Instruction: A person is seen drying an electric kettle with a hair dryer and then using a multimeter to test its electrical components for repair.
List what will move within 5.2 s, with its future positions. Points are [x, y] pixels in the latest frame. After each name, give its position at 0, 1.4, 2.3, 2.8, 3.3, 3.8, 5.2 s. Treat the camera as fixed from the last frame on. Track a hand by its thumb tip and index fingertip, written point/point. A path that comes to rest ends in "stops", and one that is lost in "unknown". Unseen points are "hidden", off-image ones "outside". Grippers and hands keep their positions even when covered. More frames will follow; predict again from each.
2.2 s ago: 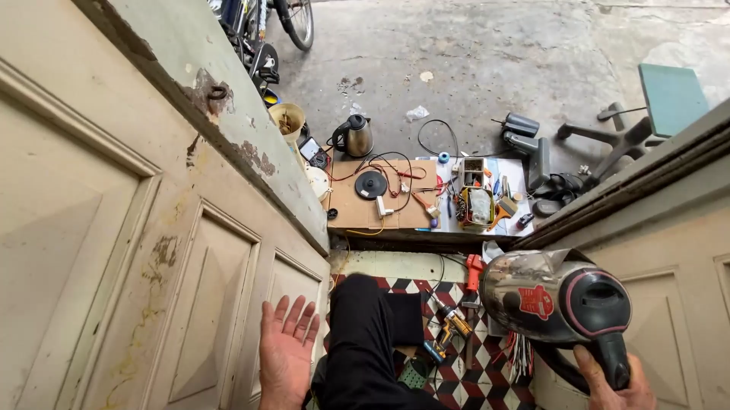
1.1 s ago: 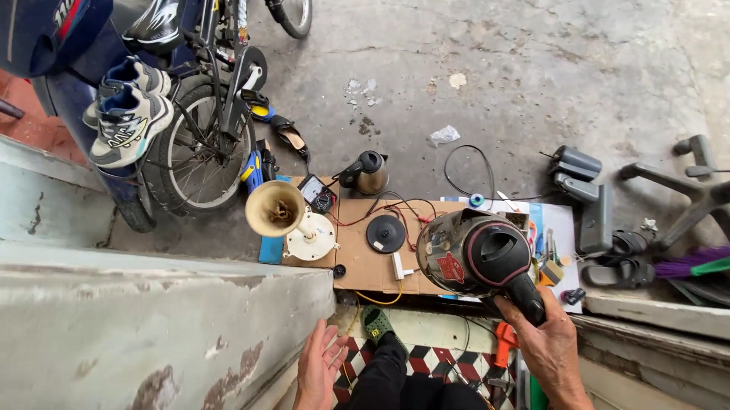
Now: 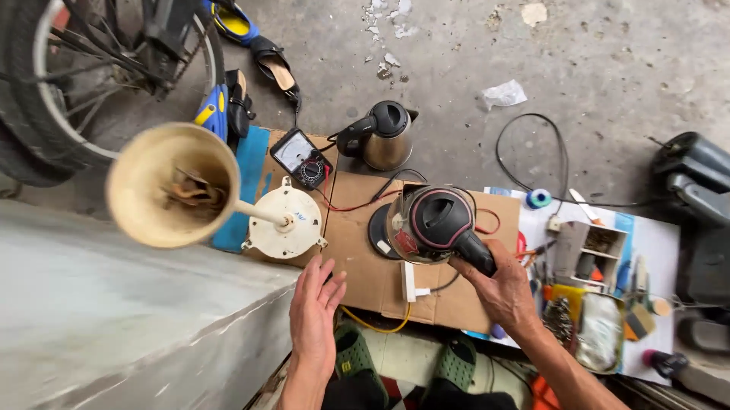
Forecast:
steel kettle with red sticker and pink-rimmed lid: [431, 224] [396, 228] stops
crumpled white tissue: [459, 251] [459, 251] [459, 251] [459, 251] [465, 242] [496, 334] [477, 334]
left hand: [311, 266]/[318, 256] [358, 217]/[372, 217] [334, 245]/[336, 228] [302, 274]/[321, 257] [305, 227]/[324, 218] [481, 327]/[487, 317] [475, 330]/[475, 320]
right hand: [455, 262]/[472, 259] [407, 254]/[421, 244] [571, 340]/[526, 319] [476, 283]/[476, 268] [464, 250]/[464, 249] [504, 338]/[506, 337] [491, 346]/[492, 338]

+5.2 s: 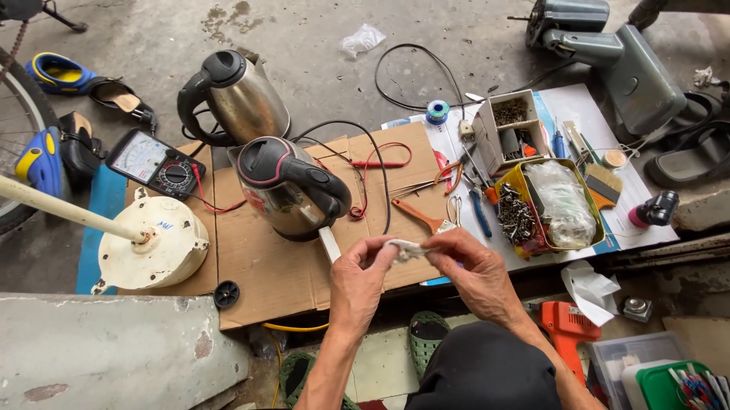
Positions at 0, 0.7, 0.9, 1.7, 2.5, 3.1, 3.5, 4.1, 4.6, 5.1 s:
crumpled white tissue: [406, 249] [406, 250] [396, 237] hidden [345, 185] [321, 184] [312, 170] [314, 170] [252, 181] [240, 232]
left hand: [401, 244]/[400, 236] [405, 252]/[408, 247] [393, 237]/[398, 241] [410, 246]/[417, 234] [309, 227]/[309, 214] [211, 201]/[191, 177] [132, 225]/[112, 202] [133, 233]/[102, 210] [147, 234]/[169, 196] [241, 241]/[230, 212]
right hand: [429, 255]/[425, 244] [407, 237]/[414, 206] [420, 247]/[410, 215] [427, 221]/[414, 244] [345, 193]/[340, 175] [325, 195]/[321, 192] [326, 177]/[312, 171] [332, 179]/[316, 171] [262, 192]/[252, 172] [282, 214]/[261, 200]

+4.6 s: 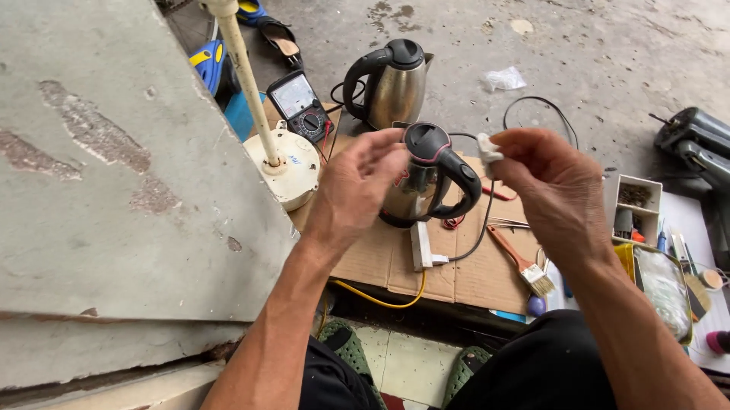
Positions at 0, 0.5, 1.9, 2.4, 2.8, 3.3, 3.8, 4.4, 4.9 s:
crumpled white tissue: [488, 151] [457, 187] [388, 225] [367, 191] [372, 198] [376, 204] [394, 217] [375, 179] [372, 180]
left hand: [404, 156]/[406, 135] [451, 195]/[467, 168] [390, 229]/[390, 224] [365, 197]/[364, 186] [374, 204]/[372, 198] [380, 209]/[379, 207] [396, 221]/[396, 225] [373, 187]/[371, 176] [368, 184]/[373, 178]
right hand: [489, 164]/[488, 145] [506, 187]/[478, 170] [470, 207]/[471, 183] [471, 207]/[469, 188] [471, 207]/[470, 187] [472, 208]/[472, 199] [472, 208]/[472, 200] [467, 203]/[465, 184] [469, 208]/[470, 189]

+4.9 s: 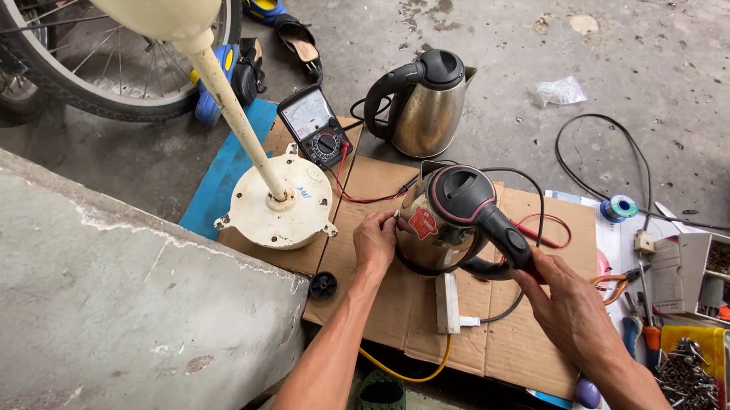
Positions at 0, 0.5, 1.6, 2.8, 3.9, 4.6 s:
crumpled white tissue: [396, 214] [411, 191] [413, 175] [424, 188] hidden [432, 227]
left hand: [391, 219]/[397, 211] [403, 201]/[408, 188] [413, 172]/[418, 169] [426, 190]/[423, 191] [480, 266]/[479, 266] [430, 226]/[428, 227]
right hand: [517, 277]/[519, 248] [516, 275]/[514, 250] [512, 278]/[516, 249] [506, 277]/[519, 256] [505, 280]/[516, 262] [475, 287]/[499, 290]

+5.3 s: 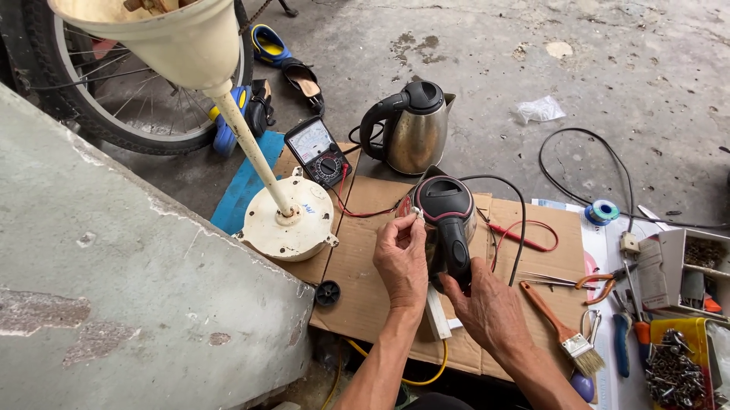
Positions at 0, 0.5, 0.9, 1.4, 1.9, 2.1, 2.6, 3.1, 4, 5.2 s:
steel kettle with red sticker and pink-rimmed lid: [439, 222] [440, 222] [434, 225] [434, 224] [432, 225] [432, 225] [435, 227] [436, 224] [454, 232] [467, 247]
crumpled white tissue: [416, 213] [413, 204] [416, 183] [424, 176] [408, 184] [403, 191] [404, 212] [451, 212] [500, 183] [583, 354]
white power strip with yellow cord: [438, 313] [438, 313] [438, 313] [438, 313] [438, 313] [438, 313] [438, 313] [438, 313] [438, 313] [423, 308]
left hand: [419, 221]/[417, 219] [411, 214]/[413, 209] [412, 188]/[412, 182] [421, 177]/[424, 177] [404, 190]/[408, 185] [401, 196]/[403, 193] [408, 223]/[406, 219] [453, 229]/[451, 217] [497, 185]/[499, 184] [433, 322]/[416, 321]
right hand: [442, 278]/[469, 285] [443, 280]/[468, 283] [443, 278]/[468, 284] [441, 280]/[466, 284] [444, 280]/[468, 284] [444, 278]/[468, 283] [446, 278]/[467, 283] [444, 279]/[465, 280] [446, 283]/[464, 278] [596, 361]/[581, 351]

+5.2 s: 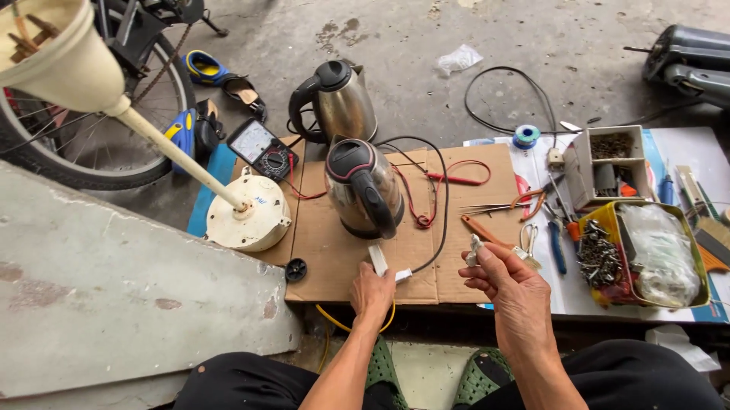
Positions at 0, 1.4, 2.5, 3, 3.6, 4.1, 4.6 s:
steel kettle with red sticker and pink-rimmed lid: [363, 188] [347, 190] [356, 186] stops
crumpled white tissue: [473, 251] [460, 206] [430, 211] [447, 209] [411, 194] [406, 166] [402, 195]
white power strip with yellow cord: [378, 261] [354, 283] stops
left hand: [389, 271]/[376, 275] [430, 212]/[410, 195] [293, 236]/[303, 222] [314, 245]/[310, 237] [369, 212]/[331, 175] [376, 207]/[328, 197] [372, 194]/[317, 170]
right hand: [482, 252]/[474, 249] [464, 215]/[465, 209] [430, 210]/[429, 208] [459, 204]/[456, 192] [416, 191]/[422, 169] [413, 160]/[409, 140] [409, 194]/[406, 188]

